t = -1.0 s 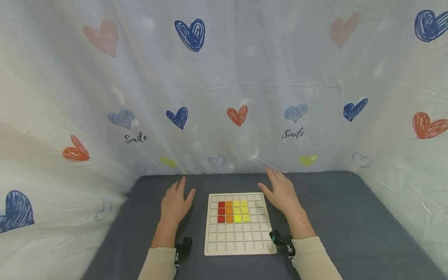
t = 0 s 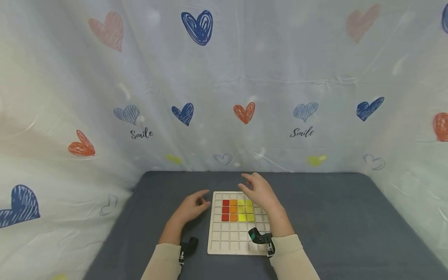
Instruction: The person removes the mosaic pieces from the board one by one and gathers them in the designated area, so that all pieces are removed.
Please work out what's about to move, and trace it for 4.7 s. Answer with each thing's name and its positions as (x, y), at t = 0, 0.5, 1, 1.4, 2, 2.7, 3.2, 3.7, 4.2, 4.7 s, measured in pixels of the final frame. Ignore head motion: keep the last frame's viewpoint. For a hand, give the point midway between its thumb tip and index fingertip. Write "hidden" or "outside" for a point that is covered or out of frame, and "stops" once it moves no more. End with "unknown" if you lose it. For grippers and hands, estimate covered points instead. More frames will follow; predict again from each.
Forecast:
red square mosaic tile: (226, 203) (226, 203) (225, 202) (225, 201) (231, 189) (253, 182) (269, 183) (279, 194) (277, 201) (276, 200)
left hand: (208, 197) (211, 202) stops
right hand: (238, 181) (226, 198) (225, 202) (225, 200) (231, 190) (254, 182) (270, 184) (281, 194) (279, 200) (277, 194)

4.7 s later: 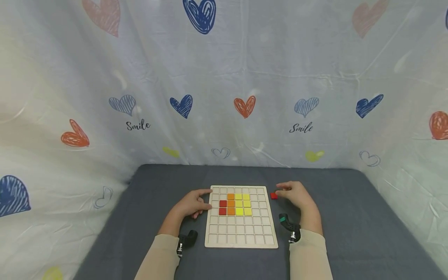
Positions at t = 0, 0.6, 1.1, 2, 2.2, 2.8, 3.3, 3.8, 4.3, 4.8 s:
orange square mosaic tile: (231, 197) (231, 197) (231, 197) (231, 197) (230, 196) (232, 189) (244, 179) (262, 173) (279, 177) (285, 190)
right hand: (275, 190) (260, 180) (241, 183) (231, 196) (231, 197) (232, 189) (244, 179) (263, 175) (281, 177) (287, 190)

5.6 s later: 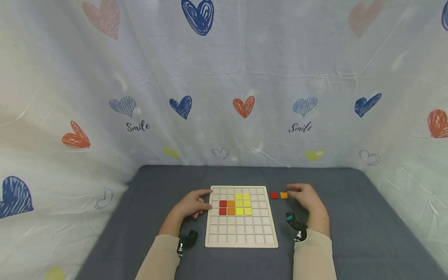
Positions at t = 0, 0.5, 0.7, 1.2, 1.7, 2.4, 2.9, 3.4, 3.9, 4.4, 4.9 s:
yellow square mosaic tile: (238, 197) (238, 197) (238, 197) (238, 197) (238, 197) (237, 195) (237, 188) (247, 178) (264, 174) (283, 177) (292, 184)
right hand: (286, 190) (273, 178) (265, 177) (248, 182) (238, 193) (237, 196) (236, 188) (248, 179) (265, 175) (284, 176) (293, 184)

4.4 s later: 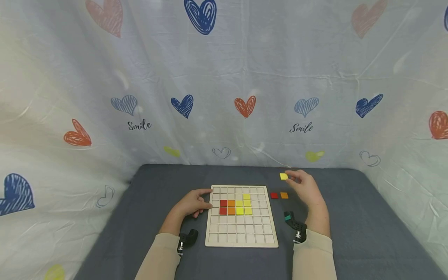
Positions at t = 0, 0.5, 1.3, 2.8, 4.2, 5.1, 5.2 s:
yellow square mosaic tile: (283, 177) (293, 184) (295, 195) stops
yellow square mosaic tile: (246, 197) (246, 197) (246, 197) (246, 197) (251, 186) (278, 178) (281, 178)
right hand: (285, 176) (294, 184) (298, 194) (250, 189) (252, 186) (280, 179) (283, 179)

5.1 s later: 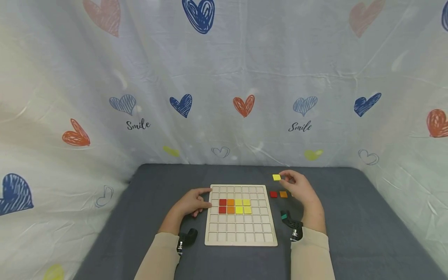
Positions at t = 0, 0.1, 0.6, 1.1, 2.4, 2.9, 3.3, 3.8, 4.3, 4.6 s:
yellow square mosaic tile: (277, 177) (280, 177) (294, 181) (305, 191) hidden (305, 194) stops
right hand: (279, 178) (282, 178) (296, 183) (309, 192) (277, 176) (246, 181) (227, 196) (223, 203) stops

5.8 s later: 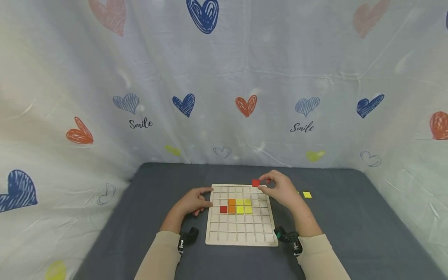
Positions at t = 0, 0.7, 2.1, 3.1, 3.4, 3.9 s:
red square mosaic tile: (256, 183) (279, 191) (276, 204) stops
right hand: (257, 186) (281, 191) (276, 189) (238, 198) (232, 205) (231, 204)

